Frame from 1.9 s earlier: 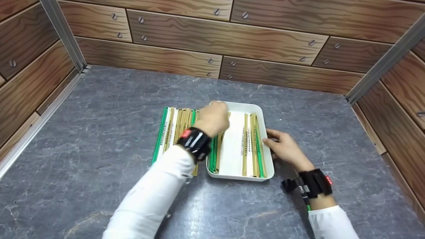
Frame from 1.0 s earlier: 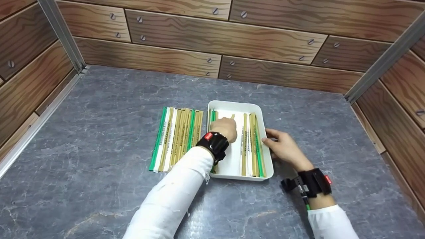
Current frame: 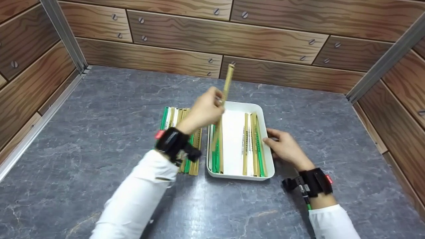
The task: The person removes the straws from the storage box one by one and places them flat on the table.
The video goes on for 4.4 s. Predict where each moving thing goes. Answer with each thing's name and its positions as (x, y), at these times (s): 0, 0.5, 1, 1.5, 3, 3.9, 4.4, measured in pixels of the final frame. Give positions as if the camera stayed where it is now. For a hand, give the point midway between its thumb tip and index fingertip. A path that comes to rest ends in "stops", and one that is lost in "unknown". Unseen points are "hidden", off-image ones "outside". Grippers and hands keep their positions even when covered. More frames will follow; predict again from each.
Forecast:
tan paper-wrapped straw: (222, 106) (167, 115) (153, 132) (154, 136) hidden (155, 137) (155, 137)
left hand: (229, 108) (177, 111) (161, 131) (161, 133) (184, 113) (240, 131) (240, 136)

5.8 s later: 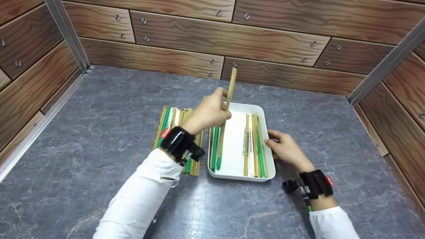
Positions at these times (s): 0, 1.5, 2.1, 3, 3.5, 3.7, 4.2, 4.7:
tan paper-wrapped straw: (226, 110) (152, 135) stops
left hand: (234, 110) (159, 131) (161, 132) (183, 112) (227, 120) (236, 127) (239, 135) (237, 136)

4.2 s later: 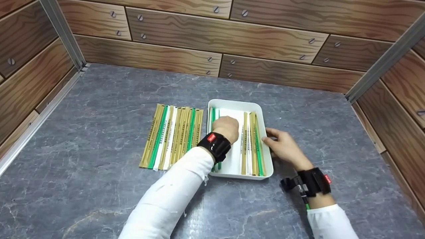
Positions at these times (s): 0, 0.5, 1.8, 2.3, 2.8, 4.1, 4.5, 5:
green paper-wrapped straw: (219, 139) (222, 139) (190, 108) (148, 121) (144, 130) stops
left hand: (237, 133) (235, 134) (201, 107) (157, 119) (153, 130) (154, 127) (172, 108) (226, 116)

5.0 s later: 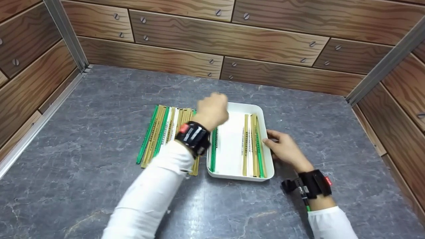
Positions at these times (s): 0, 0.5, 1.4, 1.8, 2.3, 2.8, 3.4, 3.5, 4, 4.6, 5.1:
white paper-wrapped straw: (243, 143) (243, 143) (239, 143) (237, 122) (211, 105) (156, 106) (142, 128) (144, 131) stops
left hand: (227, 117) (247, 136) (242, 139) (242, 129) (221, 103) (167, 105) (153, 127) (154, 129) (153, 130) (153, 132) (153, 127)

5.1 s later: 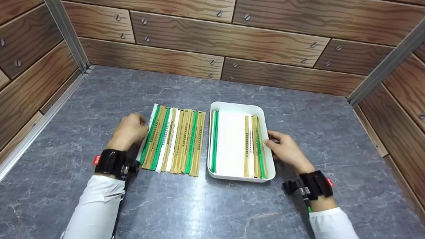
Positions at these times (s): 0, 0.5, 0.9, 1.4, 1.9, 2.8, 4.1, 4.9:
tan paper-wrapped straw: (246, 146) (246, 146) (246, 146) (246, 146) (243, 145) (222, 117) (141, 131) (141, 134)
left hand: (154, 127) (191, 110) (229, 122) (247, 141) (249, 145) (230, 115) (152, 130) (152, 131)

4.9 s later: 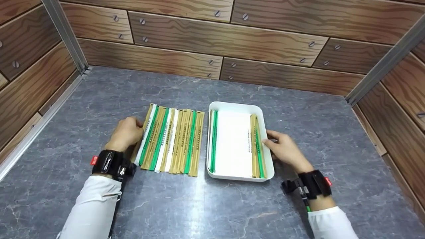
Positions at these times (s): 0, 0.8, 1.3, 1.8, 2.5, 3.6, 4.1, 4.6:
white paper-wrapped straw: (249, 144) (249, 144) (249, 144) (248, 146) (241, 136) (152, 115) (136, 124) (137, 129)
left hand: (151, 132) (208, 108) (249, 129) (252, 143) (246, 137) (160, 114) (144, 122) (146, 129)

